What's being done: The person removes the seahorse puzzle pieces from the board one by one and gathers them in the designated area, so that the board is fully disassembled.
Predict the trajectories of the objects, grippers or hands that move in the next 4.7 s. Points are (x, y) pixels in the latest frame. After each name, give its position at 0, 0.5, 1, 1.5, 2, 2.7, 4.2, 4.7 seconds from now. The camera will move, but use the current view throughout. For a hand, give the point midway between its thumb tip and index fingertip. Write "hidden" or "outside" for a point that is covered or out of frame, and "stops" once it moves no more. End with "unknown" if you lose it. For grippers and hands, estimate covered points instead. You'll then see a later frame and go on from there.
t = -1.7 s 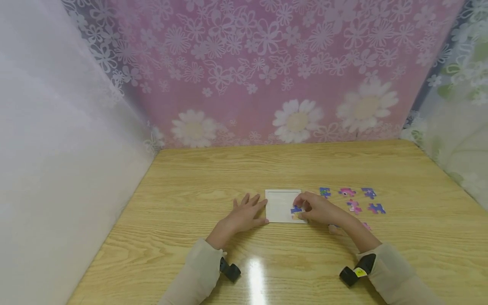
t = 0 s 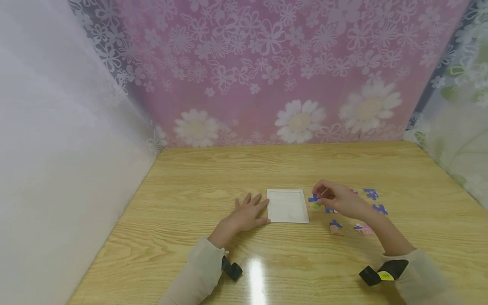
blue and yellow puzzle piece: (314, 202) (334, 203) (350, 204) (363, 208) (373, 216) (385, 222) (390, 226) (389, 227)
right hand: (319, 198) (339, 197) (355, 199) (369, 203) (379, 211) (391, 216) (395, 220) (395, 222)

